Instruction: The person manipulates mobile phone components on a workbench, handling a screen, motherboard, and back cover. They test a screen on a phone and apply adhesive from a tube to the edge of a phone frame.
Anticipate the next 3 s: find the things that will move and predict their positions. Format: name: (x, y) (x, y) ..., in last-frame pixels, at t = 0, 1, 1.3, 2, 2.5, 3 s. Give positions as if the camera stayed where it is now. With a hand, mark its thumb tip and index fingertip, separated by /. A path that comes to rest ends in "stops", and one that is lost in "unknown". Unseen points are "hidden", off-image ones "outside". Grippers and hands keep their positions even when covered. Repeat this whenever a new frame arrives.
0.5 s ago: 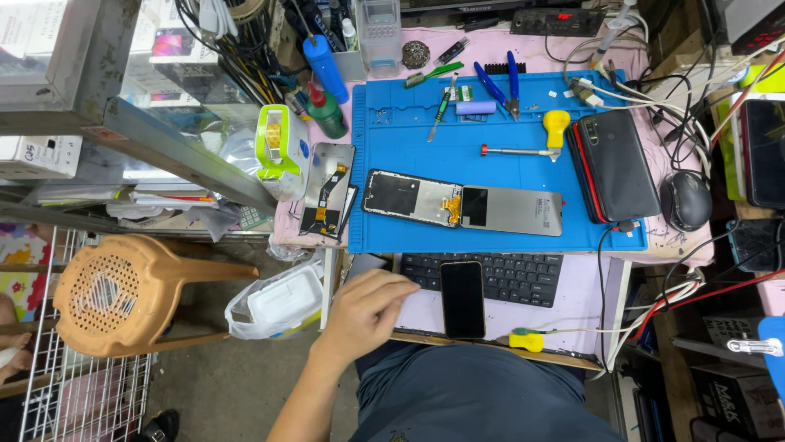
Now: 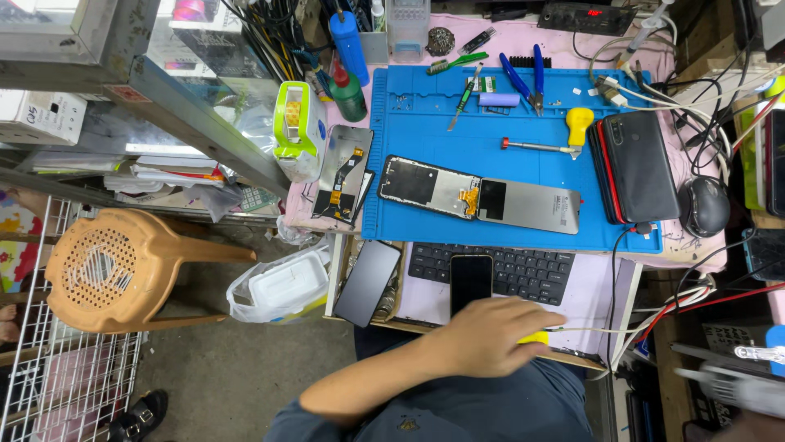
black and white adhesive tube: (740, 386) (559, 226) (540, 220) (602, 235) (498, 212) (489, 213)
opened phone frame with attached screen: (478, 196) (478, 196) (499, 205) (475, 198) stops
left hand: (544, 351)/(561, 323) (428, 235)/(436, 170) (421, 227)/(433, 156) (502, 288)/(500, 241) (430, 244)/(432, 262) (429, 250)/(425, 239)
right hand: outside (547, 249)/(568, 214) (538, 244)/(546, 200) (576, 240)/(587, 209) (481, 235)/(469, 209) (470, 248)/(467, 207)

